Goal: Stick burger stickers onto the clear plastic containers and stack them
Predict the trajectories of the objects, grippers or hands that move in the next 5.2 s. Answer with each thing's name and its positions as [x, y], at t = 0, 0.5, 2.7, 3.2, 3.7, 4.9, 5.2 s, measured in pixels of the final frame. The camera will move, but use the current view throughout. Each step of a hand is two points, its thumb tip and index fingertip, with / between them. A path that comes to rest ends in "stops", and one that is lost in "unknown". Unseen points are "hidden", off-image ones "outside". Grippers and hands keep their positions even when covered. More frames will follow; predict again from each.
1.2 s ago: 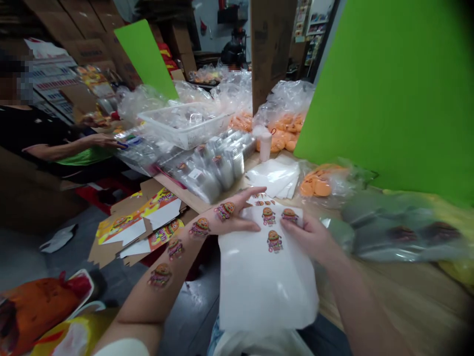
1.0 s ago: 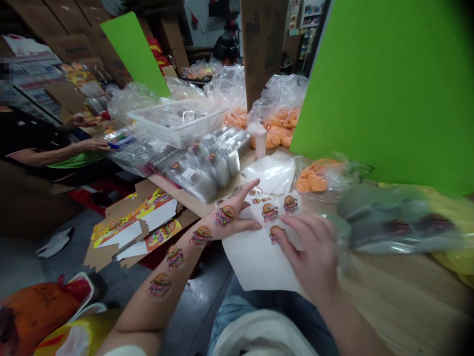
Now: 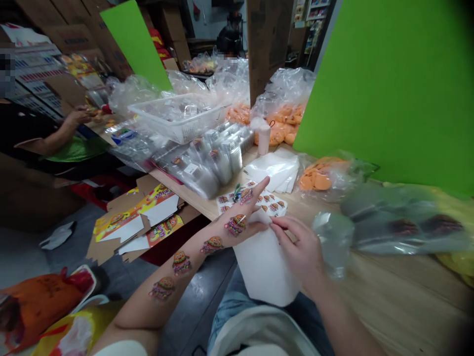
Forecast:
white sticker backing sheet: [265, 262] [259, 256] hidden hidden [268, 236] [278, 169] [274, 169]
burger sticker: [278, 242] [281, 245] hidden hidden [287, 216] hidden hidden
burger sticker: hidden hidden [262, 194] [266, 177] [268, 166] [291, 148] [295, 145]
burger sticker: [247, 195] [259, 204] hidden hidden hidden hidden hidden
burger sticker: [236, 224] [245, 231] hidden hidden [237, 198] [272, 173] [278, 169]
burger sticker: [213, 244] [219, 247] hidden hidden [213, 213] hidden hidden
left hand: [269, 227]/[268, 179] [267, 239]/[277, 196] unknown
right hand: [275, 228]/[269, 223] [300, 206]/[299, 194] [263, 216]/[257, 201] [313, 217]/[320, 200] [303, 216]/[307, 206] unknown

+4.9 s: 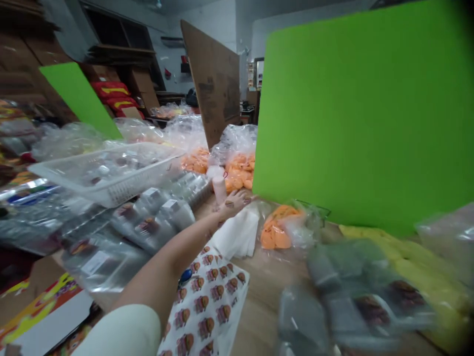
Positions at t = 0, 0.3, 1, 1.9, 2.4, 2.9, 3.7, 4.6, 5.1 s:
clear plastic container: [302, 321] [302, 321] outside outside outside outside outside outside [403, 290]
burger sticker: hidden hidden outside outside outside outside outside outside [427, 312]
burger sticker: [234, 229] [242, 217] outside outside outside outside [237, 344] outside [279, 335]
burger sticker: [211, 266] [222, 252] outside outside outside outside outside outside outside
left hand: [252, 196]/[254, 190] [260, 248]/[245, 211] outside unknown

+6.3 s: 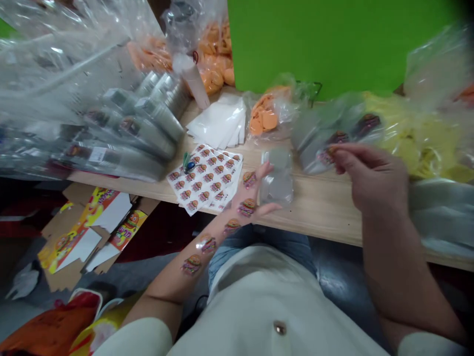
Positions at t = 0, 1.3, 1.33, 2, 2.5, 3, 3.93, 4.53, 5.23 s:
clear plastic container: [276, 176] [275, 175] [275, 175] [377, 107] [359, 114] [359, 114] [359, 114] [359, 114] hidden
clear plastic container: hidden hidden hidden [286, 157] [286, 157] [276, 173] [276, 174] [274, 167] [366, 107]
burger sticker: [327, 155] [277, 188] [277, 189] [390, 115] [371, 118] [371, 118] [371, 118] [371, 118] hidden
burger sticker: [250, 180] [247, 178] [247, 178] [278, 145] [297, 171] [305, 173] [280, 183] [287, 175] [382, 112]
burger sticker: [247, 208] [252, 200] [252, 200] [273, 181] [275, 202] [259, 203] [247, 199] [229, 189] [254, 174]
burger sticker: hidden hidden hidden hidden [245, 192] [231, 199] hidden hidden hidden
burger sticker: [231, 227] [244, 222] [243, 222] [256, 203] [252, 218] [246, 219] [238, 220] [218, 217] [240, 202]
left hand: [278, 204]/[269, 160] [277, 189]/[264, 163] [276, 189]/[263, 162] [306, 172]/[298, 137] [297, 192]/[302, 189] [274, 194]/[285, 182] [276, 189]/[269, 166] [261, 177]/[257, 168] unknown
right hand: [335, 153]/[331, 147] [286, 183]/[302, 149] [284, 187]/[298, 152] [372, 135]/[370, 109] [303, 172]/[291, 168] [312, 173]/[307, 172] [284, 179]/[275, 159] [281, 193]/[285, 157] [393, 105]/[393, 77]

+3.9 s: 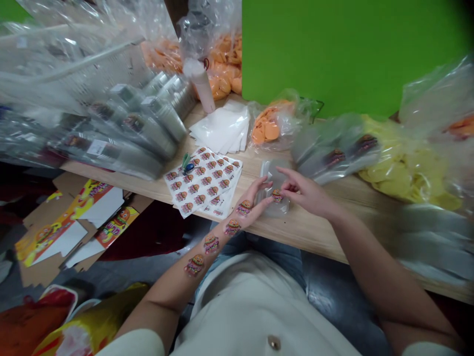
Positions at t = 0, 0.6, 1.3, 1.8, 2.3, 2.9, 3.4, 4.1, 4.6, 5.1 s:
clear plastic container: [275, 186] [274, 180] [365, 132] [376, 126] hidden hidden hidden hidden hidden hidden
burger sticker: [278, 196] [285, 189] [379, 138] [390, 132] hidden hidden hidden hidden hidden hidden
burger sticker: [244, 208] [226, 196] [254, 183] [279, 171] [263, 190] [266, 200] [285, 187] [275, 189] stops
burger sticker: [233, 228] [213, 224] [237, 211] [258, 199] [245, 216] [248, 224] [230, 222] [232, 222] [236, 222] [225, 223]
left hand: [273, 200]/[269, 177] [260, 187]/[257, 178] unknown
right hand: [282, 192]/[275, 170] [278, 206]/[285, 170] [390, 133]/[391, 107] [335, 190]/[333, 151] [378, 146]/[373, 127] [282, 190]/[278, 187] [291, 184]/[288, 189] [278, 184]/[280, 191] [276, 185]/[279, 192] [276, 202]/[281, 168]

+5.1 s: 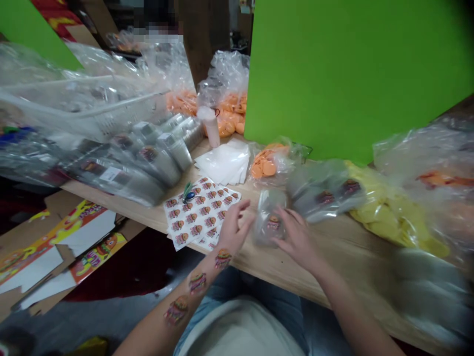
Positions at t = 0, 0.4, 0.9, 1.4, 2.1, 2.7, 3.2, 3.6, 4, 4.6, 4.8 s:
clear plastic container: [270, 215] [287, 212] [346, 181] [346, 181] [346, 181] [346, 181] [346, 181] hidden hidden hidden hidden
clear plastic container: hidden hidden [284, 210] [280, 212] [275, 215] [273, 215] [276, 213] [343, 176] [346, 182] stops
clear plastic container: hidden hidden hidden hidden hidden hidden hidden [295, 207] [266, 212] stops
burger sticker: [273, 222] [299, 228] [328, 207] [355, 187] [355, 187] [355, 187] [355, 187] hidden hidden hidden hidden
burger sticker: hidden hidden [245, 229] [273, 229] [276, 225] [273, 226] [282, 225] [354, 181] [356, 187] stops
burger sticker: [223, 258] [238, 256] [249, 253] [242, 255] [234, 257] [240, 257] [219, 241] [246, 252] [248, 246] [240, 235] [244, 249]
left hand: [259, 220]/[253, 203] [289, 230]/[280, 213] [292, 245]/[298, 215] unknown
right hand: [275, 238]/[280, 205] [309, 234]/[301, 208] [345, 193]/[338, 176] [288, 228]/[281, 227] [279, 217]/[274, 199] [283, 218]/[286, 196] [278, 240]/[285, 205] [360, 187]/[353, 175] [263, 243]/[252, 226] [257, 236]/[253, 218] [258, 256]/[249, 259]

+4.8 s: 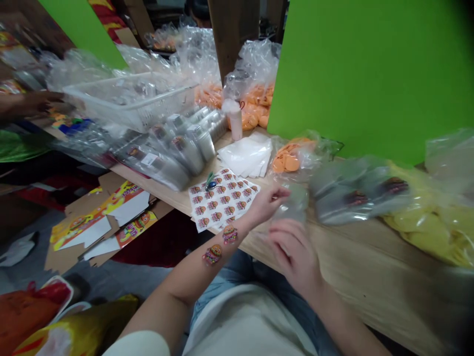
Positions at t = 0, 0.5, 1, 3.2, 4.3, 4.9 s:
clear plastic container: [292, 206] [297, 208] [293, 208] [384, 181] stops
burger sticker: [265, 235] [294, 216] [291, 217] [397, 187] stops
left hand: [285, 198]/[289, 194] [289, 233]/[289, 199] [289, 228]/[284, 194] unknown
right hand: [277, 245]/[268, 246] [299, 211]/[295, 198] [298, 213]/[292, 198] [292, 216]/[290, 218] [300, 211]/[304, 205] [299, 214]/[303, 207]

